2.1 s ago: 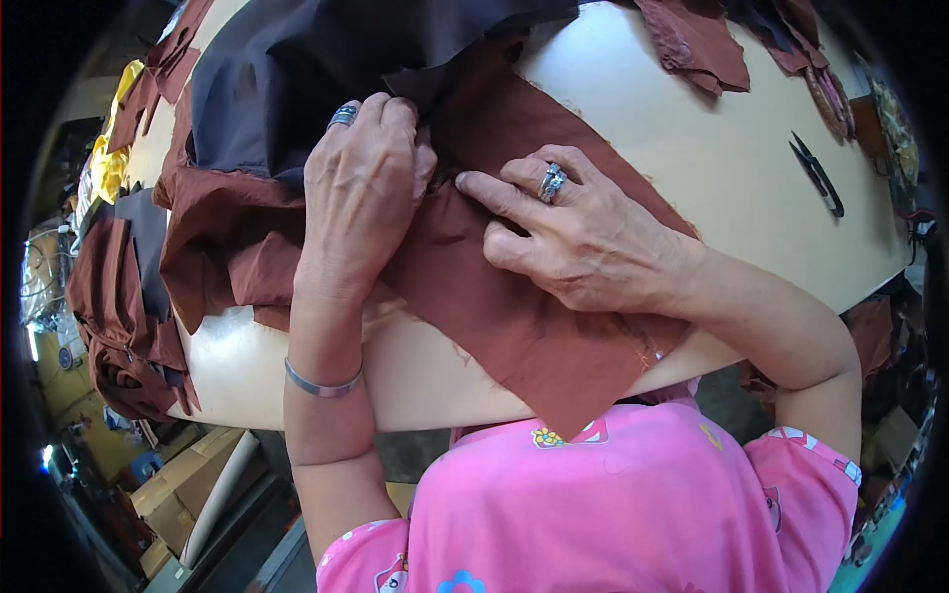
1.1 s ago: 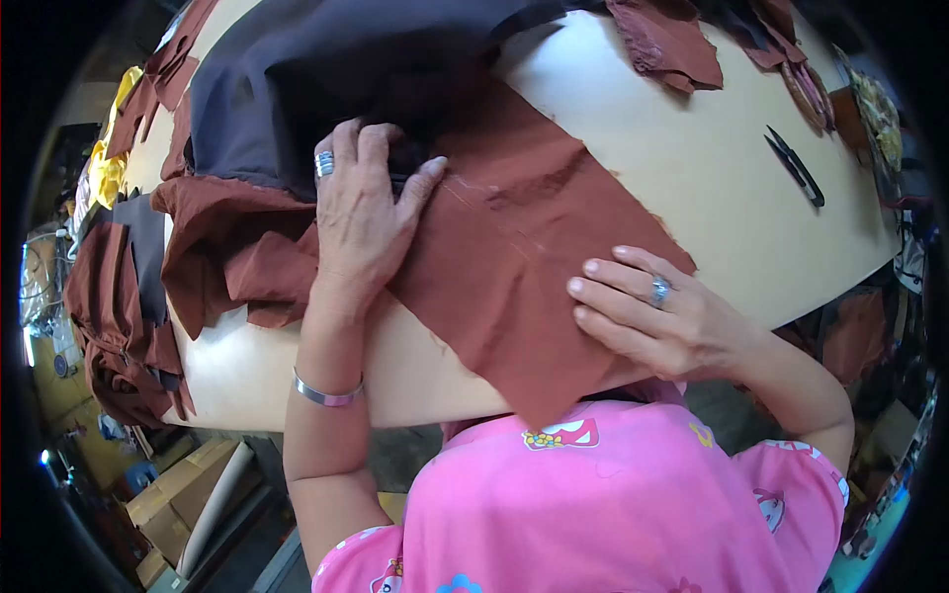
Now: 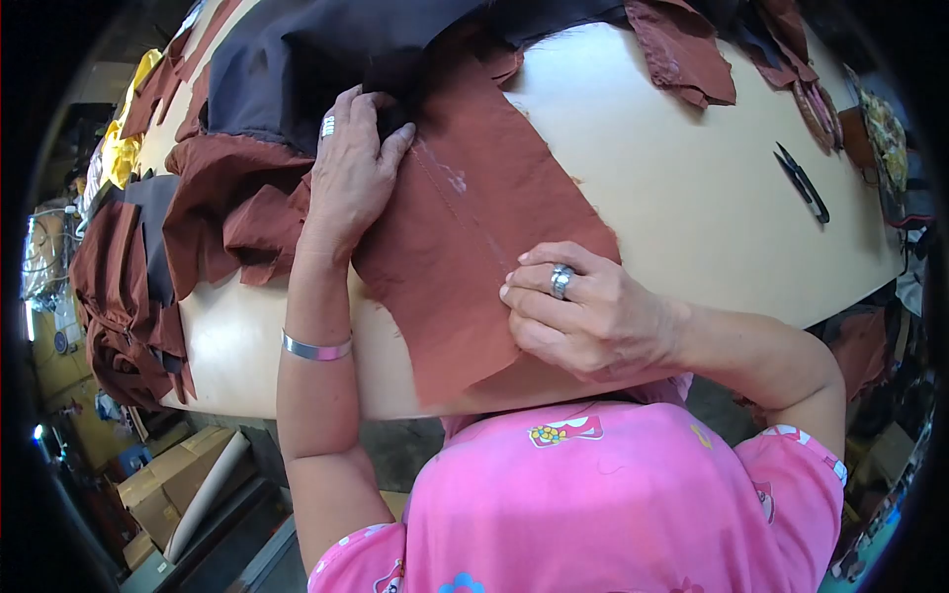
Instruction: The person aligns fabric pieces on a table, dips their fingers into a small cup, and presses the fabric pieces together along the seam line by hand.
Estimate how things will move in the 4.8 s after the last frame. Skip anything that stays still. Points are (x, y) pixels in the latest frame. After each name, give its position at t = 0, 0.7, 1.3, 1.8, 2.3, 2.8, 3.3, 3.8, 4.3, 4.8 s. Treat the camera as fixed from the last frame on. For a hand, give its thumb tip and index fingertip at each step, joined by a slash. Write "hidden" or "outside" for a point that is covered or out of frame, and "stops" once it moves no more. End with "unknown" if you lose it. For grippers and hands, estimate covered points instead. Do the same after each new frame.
brown and dark navy garment: (393, 148) (394, 147) (381, 145) (311, 125) (300, 140) (290, 135) (291, 135) (303, 132) stops
left hand: (405, 126)/(382, 101) (408, 138)/(381, 98) (403, 133)/(381, 101) (234, 170)/(310, 129) (337, 162)/(341, 166) (323, 148)/(325, 151) (322, 146)/(325, 139) (327, 149)/(333, 142) (336, 150)/(343, 144) (338, 157)/(346, 149)
right hand: (537, 338)/(543, 323) (528, 336)/(530, 323) (514, 345)/(514, 332) outside outside outside (343, 121)/(356, 87) (372, 127)/(362, 117) (356, 137)/(338, 111) (360, 140)/(346, 131)

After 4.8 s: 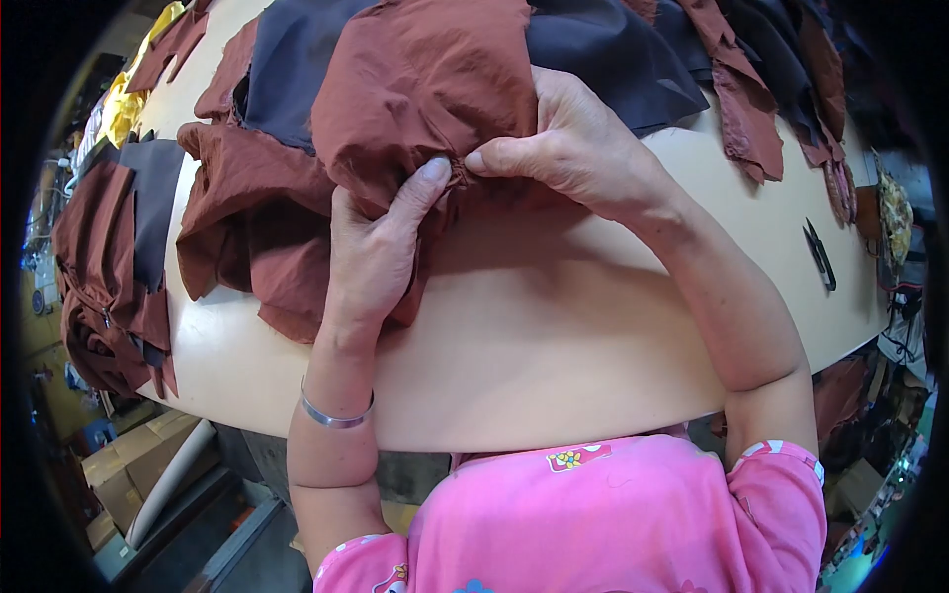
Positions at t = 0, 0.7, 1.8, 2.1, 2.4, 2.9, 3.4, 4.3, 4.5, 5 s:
brown and dark navy garment: (400, 126) (407, 128) (404, 129) (399, 132) (402, 134) (396, 135) (410, 133) (410, 129) (408, 124) (476, 131)
left hand: (436, 166)/(444, 157) (434, 167)/(443, 158) (433, 146)/(421, 128) (430, 151)/(419, 142) (426, 150)/(417, 143) (428, 146)/(421, 137) (453, 164)/(438, 141) (415, 149)/(408, 134) (416, 139)/(406, 131) (468, 268)/(483, 234)
right hand: (472, 154)/(450, 136) (476, 153)/(462, 137) (463, 130)/(449, 97) (474, 189)/(442, 125) (474, 189)/(438, 134) (470, 175)/(457, 149) (477, 182)/(460, 148) (468, 185)/(437, 122) (469, 191)/(439, 130) (819, 182)/(763, 102)

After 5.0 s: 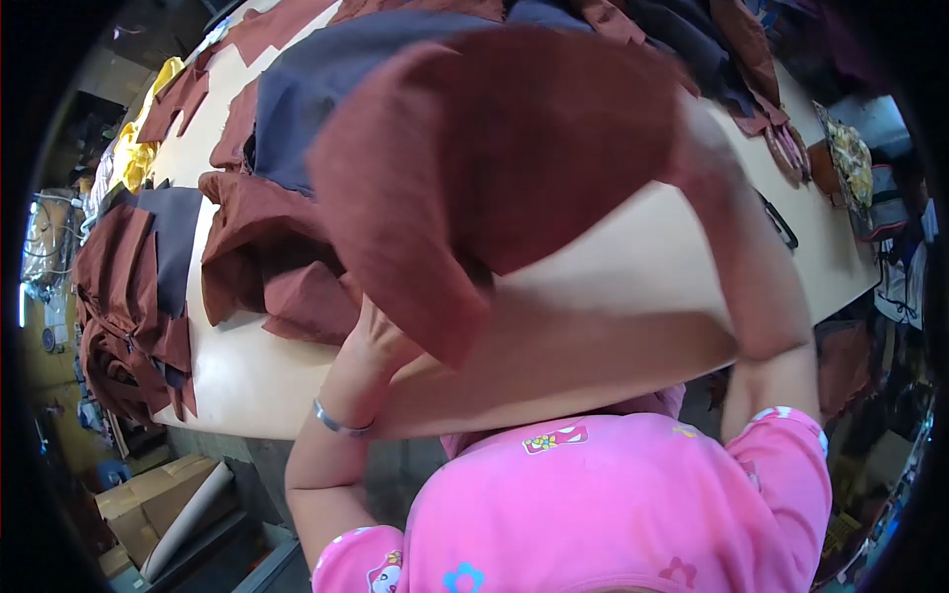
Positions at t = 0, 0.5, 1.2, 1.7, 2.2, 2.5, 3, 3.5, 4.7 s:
brown and dark navy garment: (415, 163) (448, 227) (435, 187) (434, 189) (457, 188) (440, 169) (441, 160) (438, 162) (446, 170)
small brown cup: (823, 168) (823, 168) (823, 168) (823, 168) (823, 168) (823, 168) (823, 168) (823, 168) (806, 158)
flat cover crusted with yellow residue: (850, 165) (850, 165) (850, 165) (850, 165) (850, 165) (850, 165) (846, 163) (882, 253) (849, 264)
left hand: (440, 277)/(447, 247) (475, 258)/(471, 227) (443, 201)/(403, 147) (443, 198)/(419, 139) (441, 228)/(417, 141) (446, 224)/(417, 142) (440, 220)/(415, 145) (438, 220)/(412, 147) (445, 230)/(422, 145)
right hand: (642, 120)/(571, 84) (566, 360)/(532, 333) (551, 344)/(528, 301) (546, 363)/(544, 355) (556, 388)/(538, 372) (724, 268)/(723, 246) (837, 147)/(873, 138) (883, 245)/(899, 252) (809, 171)/(828, 115)

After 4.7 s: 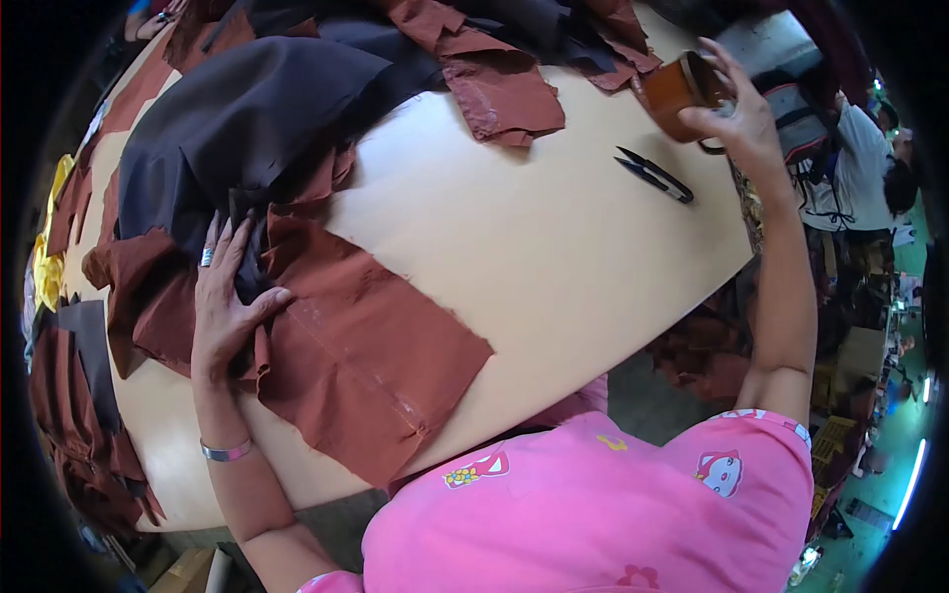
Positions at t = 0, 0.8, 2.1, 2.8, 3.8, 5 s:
brown and dark navy garment: (274, 237) (272, 242) (272, 239) (267, 249) (266, 238) (259, 276)
small brown cup: (684, 98) (757, 333) (546, 145) (406, 123) (737, 115) (729, 117)
left hand: (289, 298)/(248, 218) (286, 297)/(252, 221) (287, 296)/(256, 234) (295, 305)/(257, 233) (290, 304)/(257, 238) (251, 258)/(245, 221)
right hand: (687, 111)/(702, 42) (764, 374)/(765, 278) (551, 174)/(537, 79) (415, 150)/(376, 65) (741, 130)/(748, 107) (315, 281)/(286, 285)

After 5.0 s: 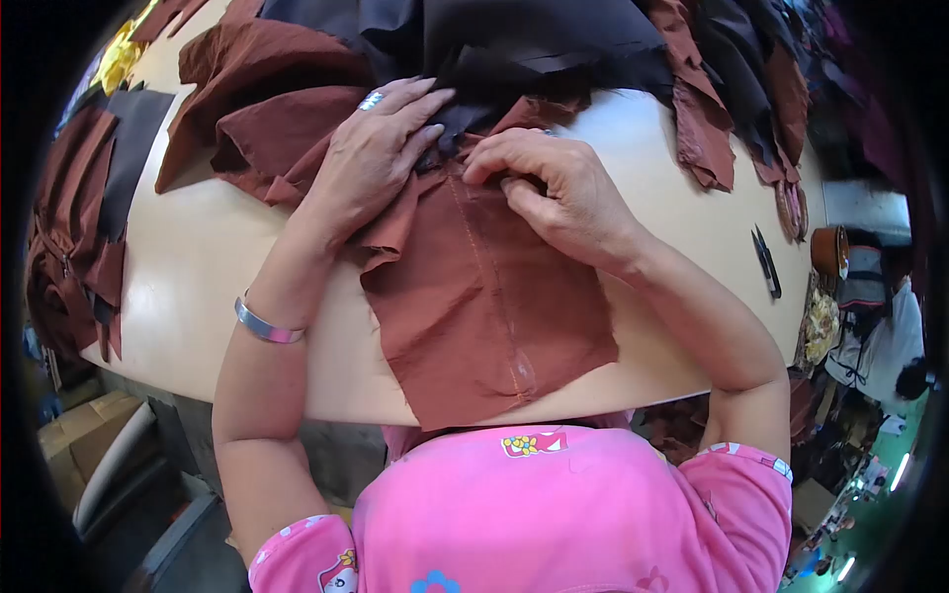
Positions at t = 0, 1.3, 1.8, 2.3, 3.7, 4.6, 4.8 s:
brown and dark navy garment: (437, 148) (436, 177) (443, 192) (445, 201) (451, 158) (418, 170) (412, 177)
left hand: (428, 126)/(444, 88) (442, 128)/(437, 78) (443, 117)/(441, 70) (442, 115)/(440, 69) (417, 169)/(410, 127) (402, 137)/(404, 117) (392, 128)/(397, 117)
right hand: (510, 190)/(479, 175) (519, 268)/(480, 254) (524, 318)/(482, 296) (534, 417)/(506, 392) (848, 253)/(851, 256) (489, 199)/(457, 181) (488, 191)/(447, 155)

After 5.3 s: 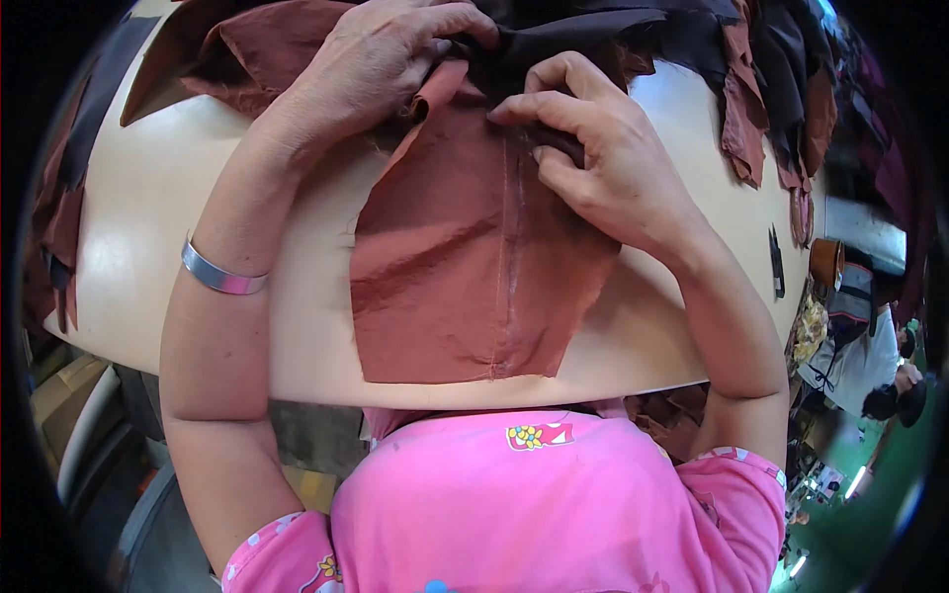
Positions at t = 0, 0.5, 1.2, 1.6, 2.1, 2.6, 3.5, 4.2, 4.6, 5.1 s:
brown and dark navy garment: (452, 111) (461, 122) (456, 125) (462, 126) (501, 49) outside (375, 38) (544, 78) (464, 64) (528, 64)
left hand: (443, 46)/(478, 33) (449, 56)/(482, 36) (456, 65)/(483, 41) (449, 62)/(474, 40) (458, 47)/(465, 36) outside outside unknown
right hand: (550, 143)/(503, 99) (552, 215)/(498, 172) (562, 289)/(513, 263) (532, 351)/(500, 328) (527, 383)/(512, 368) (704, 215)/(762, 148) (606, 18)/outside (746, 124)/(756, 30) (693, 108)/(687, 40) (653, 69)/(661, 3)

